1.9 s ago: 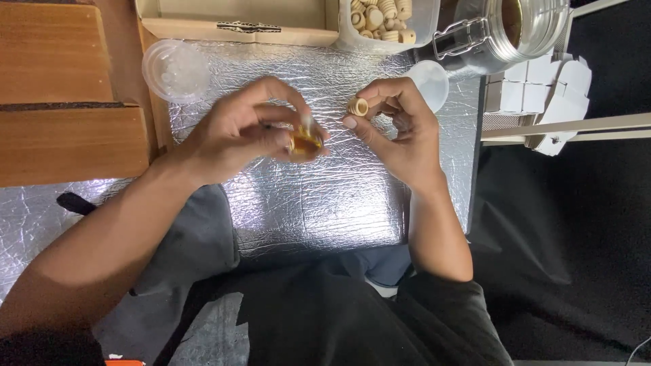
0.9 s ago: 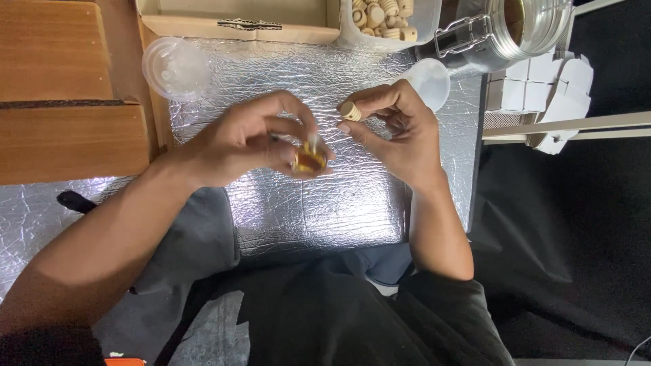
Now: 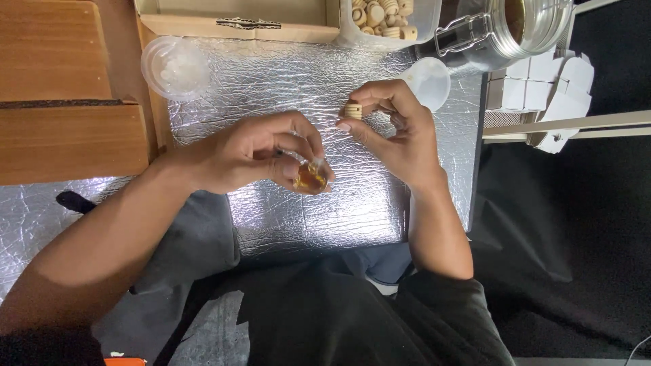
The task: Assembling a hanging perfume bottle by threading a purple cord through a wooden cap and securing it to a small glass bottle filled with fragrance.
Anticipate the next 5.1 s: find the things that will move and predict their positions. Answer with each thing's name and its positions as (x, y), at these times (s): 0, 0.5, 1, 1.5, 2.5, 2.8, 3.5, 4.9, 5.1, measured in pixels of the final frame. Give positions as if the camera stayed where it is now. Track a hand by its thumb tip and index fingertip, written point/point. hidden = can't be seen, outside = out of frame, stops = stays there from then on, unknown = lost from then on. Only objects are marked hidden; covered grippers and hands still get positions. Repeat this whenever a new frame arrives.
small glass bottle of amber fragrance: (311, 177) (311, 178) (312, 185) (312, 182) (310, 187) (301, 118) (310, 173) (313, 197) (303, 124)
ribbed wooden cap: (352, 111) (352, 109) (350, 103) (356, 102) (357, 110) (352, 112) (350, 112) (329, 103) (329, 104)
left hand: (300, 174)/(319, 157) (300, 175)/(318, 156) (302, 183)/(322, 171) (303, 179)/(322, 167) (304, 180)/(325, 169) (287, 121)/(291, 92) (300, 169)/(316, 154) (308, 190)/(325, 177) (287, 125)/(297, 91)
right hand: (340, 127)/(356, 98) (341, 126)/(349, 103) (344, 118)/(350, 89) (347, 117)/(359, 92) (348, 120)/(347, 106) (344, 126)/(359, 97) (342, 132)/(350, 105) (331, 111)/(325, 103) (334, 112)/(326, 101)

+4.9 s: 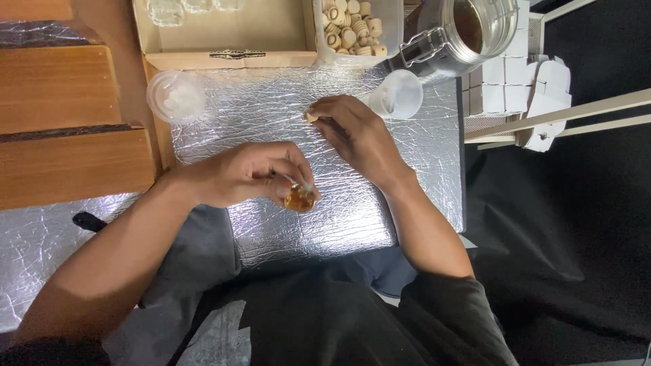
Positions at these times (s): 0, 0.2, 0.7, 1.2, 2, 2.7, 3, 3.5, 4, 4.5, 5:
small glass bottle of amber fragrance: (300, 197) (286, 133) (289, 140) (285, 143) (294, 165) (298, 168) (298, 167) (299, 170) (276, 123) (268, 111) (287, 142)
purple cord: hidden hidden hidden hidden hidden hidden outside (331, 100) (323, 140) (327, 138) (330, 141)
left hand: (294, 190)/(311, 179) (271, 134)/(278, 105) (275, 146)/(285, 118) (270, 142)/(276, 118) (283, 168)/(303, 152) (285, 164)/(307, 148) (286, 163)/(307, 150) (288, 167)/(309, 154) (264, 125)/(277, 95) (254, 113)/(265, 80) (273, 142)/(293, 118)
right hand: (313, 121)/(306, 115) (315, 122)/(306, 112) (326, 122)/(323, 116) outside outside outside (368, 34)/(362, 28) (321, 121)/(314, 122) (313, 178)/(308, 182) (334, 140)/(325, 133) (325, 130)/(326, 106)

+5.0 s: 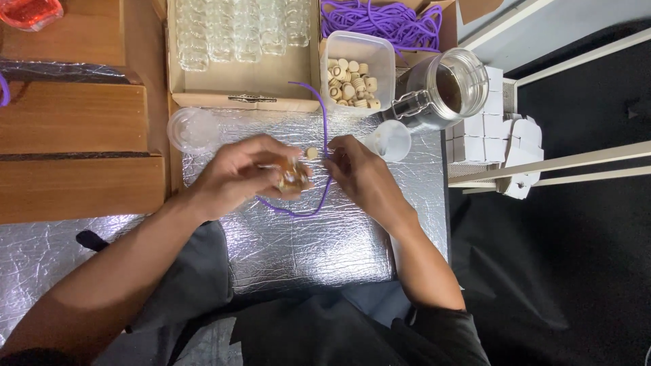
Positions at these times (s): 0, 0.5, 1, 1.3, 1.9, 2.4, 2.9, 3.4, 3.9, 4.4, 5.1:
small glass bottle of amber fragrance: (292, 176) (297, 201) (288, 166) (296, 229) (298, 192) (301, 194) (297, 180) (298, 141) (284, 137) stops
ribbed wooden cap: (311, 154) (311, 154) (311, 154) (311, 154) (311, 154) (311, 154) (311, 154) (311, 154) (311, 154) (311, 164) (299, 169)
purple cord: (330, 178) (328, 184) (330, 191) (330, 194) (343, 203) (335, 212) stops
left hand: (280, 176)/(299, 156) (285, 193)/(306, 181) (277, 166)/(293, 144) (290, 220)/(310, 214) (286, 187)/(306, 173) (289, 186)/(310, 163) (288, 179)/(292, 160) (276, 160)/(285, 156) (283, 177)/(293, 182) (278, 165)/(289, 168) (287, 173)/(292, 162)
right hand: (325, 167)/(328, 147) (324, 162)/(325, 146) (330, 176)/(330, 152) (335, 188)/(327, 177) (338, 178)/(327, 179) (330, 164)/(317, 156) (306, 174)/(303, 164) (309, 143)/(309, 134) (289, 141)/(288, 131) (305, 179)/(309, 152) (304, 179)/(296, 162)

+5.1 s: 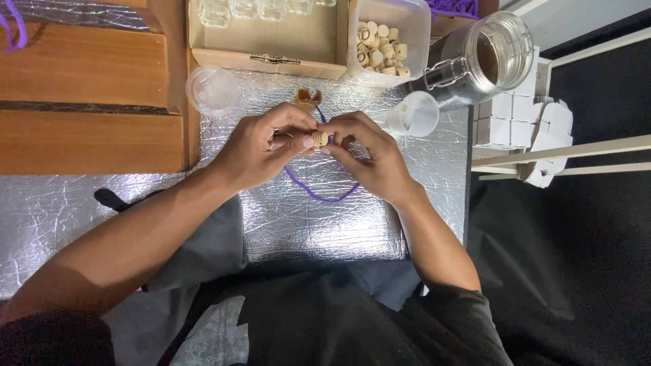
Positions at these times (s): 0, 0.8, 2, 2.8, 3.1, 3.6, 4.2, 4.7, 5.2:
ribbed wooden cap: (319, 138) (311, 121) (313, 128) (316, 135) (314, 137) (315, 141) (316, 141) (317, 126) (316, 129)
left hand: (309, 139)/(315, 128) (304, 131)/(311, 112) (309, 143)/(311, 121) (312, 149)/(317, 130) (312, 149)/(312, 126) (315, 150)/(316, 134) (314, 151)/(316, 137) (306, 136)/(308, 121) (305, 127)/(310, 121)
right hand: (327, 147)/(320, 129) (330, 120)/(334, 106) (330, 133)/(334, 137) (335, 129)/(337, 133) (322, 136)/(323, 136) (324, 136)/(317, 129) (319, 138)/(312, 128) (326, 131)/(326, 116) (324, 135)/(327, 121)

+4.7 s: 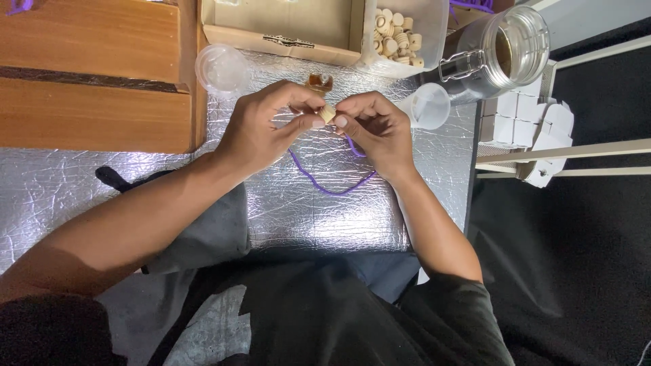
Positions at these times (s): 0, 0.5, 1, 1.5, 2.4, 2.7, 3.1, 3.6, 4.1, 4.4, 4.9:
ribbed wooden cap: (327, 114) (326, 116) (326, 118) (330, 123) (334, 121) (335, 121) (341, 116) (348, 112) (350, 112) (355, 109) (342, 120)
purple cord: (372, 172) (373, 174) (369, 177) (365, 181) (363, 179) (362, 179) (362, 174) (362, 166) (363, 164) (362, 156) (358, 163)
left hand: (319, 122)/(322, 106) (318, 113)/(323, 107) (317, 112)/(318, 114) (318, 122)/(320, 120) (317, 120)/(325, 117) (316, 120)/(327, 116) (315, 123)/(331, 110) (315, 131)/(336, 106) (313, 133)/(338, 102) (316, 142)/(344, 101) (321, 130)/(334, 117)
right hand: (338, 119)/(339, 103) (336, 122)/(340, 108) (334, 124)/(339, 108) (330, 129)/(328, 110) (331, 130)/(333, 110) (333, 127)/(332, 113) (336, 121)/(338, 106) (345, 118)/(348, 102) (345, 117)/(349, 103) (352, 114)/(355, 99) (338, 123)/(339, 108)

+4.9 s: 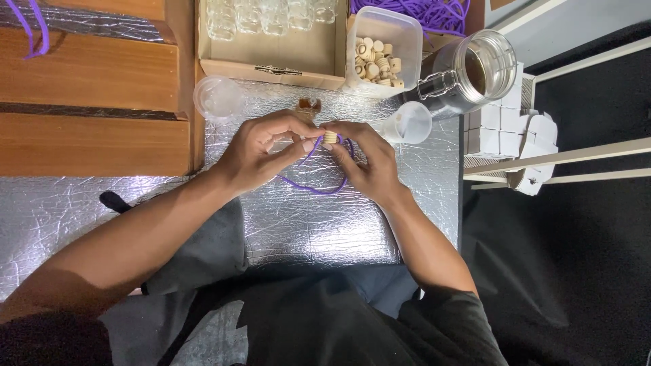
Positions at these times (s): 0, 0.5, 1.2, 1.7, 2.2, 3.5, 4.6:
ribbed wooden cap: (330, 137) (327, 138) (332, 134) (335, 131) (339, 130) (346, 125) (328, 139)
purple cord: (346, 176) (346, 176) (347, 173) (349, 171) (351, 168) (365, 144) (356, 153)
left hand: (310, 148)/(321, 135) (312, 144)/(320, 132) (313, 148)/(325, 127) (310, 152)/(325, 125) (310, 157)/(329, 122) (311, 179)/(335, 120) (313, 151)/(321, 137)
right hand: (326, 141)/(326, 127) (325, 142)/(322, 130) (330, 138)/(330, 126) (334, 136)/(334, 125) (335, 134)/(336, 121) (343, 129)/(345, 117) (325, 142)/(324, 130)

